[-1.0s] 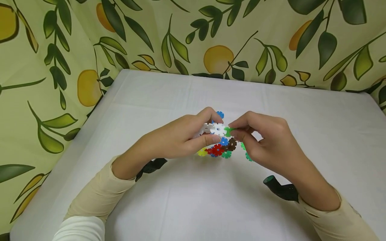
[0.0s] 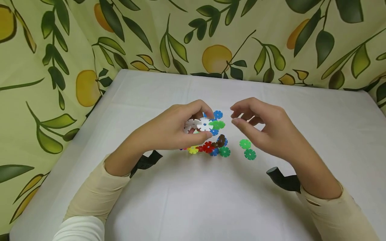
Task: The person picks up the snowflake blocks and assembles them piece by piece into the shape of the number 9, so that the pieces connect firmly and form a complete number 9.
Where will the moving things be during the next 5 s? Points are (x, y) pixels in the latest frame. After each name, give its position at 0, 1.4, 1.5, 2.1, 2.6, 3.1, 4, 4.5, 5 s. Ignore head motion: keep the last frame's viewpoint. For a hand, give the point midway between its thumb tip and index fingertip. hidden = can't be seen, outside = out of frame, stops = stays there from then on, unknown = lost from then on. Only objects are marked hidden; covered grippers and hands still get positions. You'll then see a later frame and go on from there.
multicolored snowflake block chain: (194, 149) (196, 146) (197, 145) (201, 141) (204, 148) (212, 141) (210, 142) (208, 139) (206, 144)
light green snowflake block: (218, 125) (213, 123) (214, 124) (218, 125) (221, 127) (220, 119) (205, 117) (202, 113) (201, 114)
dark green snowflake block: (250, 155) (226, 130) (225, 131) (226, 129) (228, 130) (229, 123) (218, 120) (215, 118) (214, 117)
left hand: (213, 129) (214, 127) (214, 125) (213, 125) (214, 130) (216, 121) (221, 124) (218, 121) (217, 122)
right hand: (234, 124) (229, 136) (228, 136) (228, 134) (230, 135) (231, 125) (236, 114) (241, 132) (247, 147)

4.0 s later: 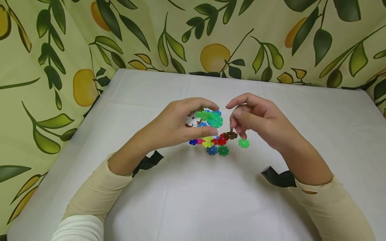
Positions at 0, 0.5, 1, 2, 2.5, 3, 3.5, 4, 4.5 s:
multicolored snowflake block chain: (207, 141) (205, 139) (204, 144) (209, 149) (206, 151) (217, 147) (218, 133) (224, 135) (226, 141)
light green snowflake block: (203, 116) (200, 112) (198, 114) (202, 117) (204, 120) (196, 111) (187, 96) (194, 104) (195, 108)
dark green snowflake block: (215, 119) (213, 117) (212, 116) (215, 120) (215, 122) (210, 109) (200, 93) (206, 101) (207, 103)
light green snowflake block: (244, 143) (244, 143) (243, 142) (231, 123) (226, 123) (225, 107) (212, 89) (219, 98) (220, 101)
left hand: (218, 123) (216, 120) (215, 121) (218, 125) (221, 127) (215, 112) (205, 94) (212, 102) (217, 102)
right hand: (234, 113) (239, 131) (245, 146) (234, 129) (230, 130) (239, 105) (233, 106) (234, 108) (231, 110)

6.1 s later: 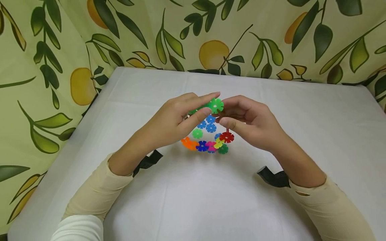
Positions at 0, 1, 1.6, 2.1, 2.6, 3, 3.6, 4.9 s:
multicolored snowflake block chain: (212, 146) (175, 114) (169, 115) (154, 107) (166, 93) (169, 95) (167, 97) (171, 109)
light green snowflake block: (193, 112) (197, 86) (192, 89) (164, 78) (168, 79) (170, 80) (177, 90) (180, 91)
dark green snowflake block: hidden (208, 92) (202, 96) (177, 84) (177, 87) (179, 88) (189, 101) (190, 99)
light green snowflake block: (216, 106) (219, 97) (213, 102) (191, 87) (190, 96) (192, 101) hidden hidden
dark green snowflake block: (223, 149) (223, 149) (223, 149) (220, 148) (225, 153) (219, 125) (210, 122) (209, 115)
left hand: (216, 105) (215, 108) (214, 97) (197, 89) (197, 92) (201, 93) (212, 105) (211, 103)
right hand: (221, 117) (221, 108) (215, 113) (219, 148) (228, 155) (223, 134) (216, 134) (220, 130)

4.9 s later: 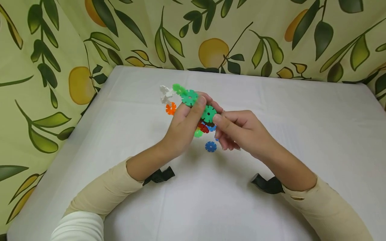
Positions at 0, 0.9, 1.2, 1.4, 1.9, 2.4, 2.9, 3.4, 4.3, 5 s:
multicolored snowflake block chain: (171, 108) (172, 102) (178, 100) (177, 103) (162, 107) (160, 111) (159, 115) (162, 118) (157, 112) (158, 111)
light green snowflake block: (179, 90) (178, 81) (184, 81) (183, 82) (171, 81) (172, 83) (172, 85) (175, 87) (164, 80) (164, 80)
dark green snowflake block: (189, 98) (187, 89) (190, 92) (192, 93) (184, 88) (186, 89) (186, 92) (189, 92) (176, 85) (176, 84)
light green snowflake block: hidden (195, 97) (198, 101) (200, 103) (197, 94) (198, 94) (199, 97) (202, 98) (187, 89) (187, 89)
dark green snowflake block: (209, 114) (203, 107) (204, 114) (206, 115) (208, 101) (209, 102) (211, 105) (212, 107) (199, 95) (199, 95)
light green snowflake block: (198, 133) (198, 133) (199, 138) (202, 140) (228, 102) (222, 107) (220, 110) (218, 110) (211, 100) (210, 101)
left hand: (211, 102) (212, 99) (210, 103) (209, 105) (207, 94) (210, 96) (212, 102) (214, 103) (205, 96) (205, 95)
right hand: (220, 130) (204, 133) (206, 135) (205, 138) (227, 111) (226, 115) (223, 119) (221, 118) (214, 140) (211, 153)

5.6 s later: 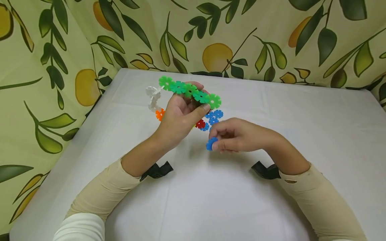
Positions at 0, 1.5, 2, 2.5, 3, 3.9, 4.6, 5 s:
multicolored snowflake block chain: (160, 114) (159, 111) (160, 111) (164, 113) (155, 122) (147, 124) stops
light green snowflake block: (166, 83) (165, 82) (168, 83) (170, 83) (159, 98) (152, 97) stops
dark green snowflake block: (178, 87) (177, 87) (180, 88) (181, 88) (173, 100) (164, 97) stops
light green snowflake block: (189, 90) (189, 92) (191, 94) (191, 93) (186, 101) (175, 96) stops
dark green snowflake block: (201, 96) (200, 98) (201, 102) (202, 100) (198, 104) (188, 97) stops
light green snowflake block: (213, 101) (210, 104) (211, 108) (212, 107) (212, 108) (200, 97) stops
blue snowflake block: (212, 143) (218, 114) (218, 117) (220, 115) (221, 112) (212, 102) stops
blue snowflake block: (224, 140) (224, 140) (224, 140) (224, 140) (224, 140) (221, 140) (222, 116) (228, 108)
left hand: (207, 96) (207, 95) (209, 101) (210, 102) (217, 102) (208, 97) stops
right hand: (215, 149) (222, 118) (221, 120) (222, 117) (225, 114) (220, 145) (223, 125) (229, 114)

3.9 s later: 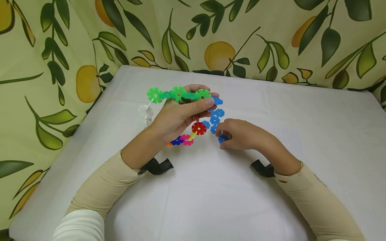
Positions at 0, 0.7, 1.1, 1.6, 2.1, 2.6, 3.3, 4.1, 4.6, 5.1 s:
light green snowflake block: (155, 95) (155, 96) (154, 94) (158, 96) (167, 96) (162, 91) (159, 88) (160, 88) (151, 85) (151, 86)
dark green snowflake block: (166, 95) (167, 96) (166, 95) (170, 97) (178, 99) (173, 93) (170, 90) (172, 91) (163, 87) (165, 90)
light green snowflake block: (178, 94) (179, 95) (177, 94) (182, 97) (190, 102) (184, 94) (181, 92) (182, 94) (176, 89) (178, 93)
dark green snowflake block: (191, 96) (191, 97) (190, 96) (194, 100) (201, 106) (195, 98) (193, 97) (193, 98) (188, 93) (190, 97)
light green snowflake block: (203, 96) (204, 97) (202, 97) (206, 102) (211, 110) (206, 101) (203, 100) (204, 101) (199, 96) (203, 102)
blue snowflake block: (217, 101) (216, 103) (216, 102) (218, 108) (222, 118) (218, 106) (215, 108) (216, 108) (213, 103) (215, 108)
blue snowflake block: (223, 139) (224, 115) (231, 107) (230, 113) (231, 122) (227, 111) (224, 111) (225, 112) (222, 107) (225, 113)
blue snowflake block: (215, 129) (215, 129) (215, 129) (215, 129) (215, 129) (215, 129) (215, 129) (224, 137) (233, 119) (238, 122)
left hand: (211, 95) (211, 97) (210, 96) (214, 102) (224, 113) (216, 99) (212, 98) (213, 99) (210, 94) (214, 101)
right hand: (221, 144) (225, 124) (232, 113) (231, 119) (233, 127) (228, 119) (220, 134) (228, 142) (238, 123) (244, 125)

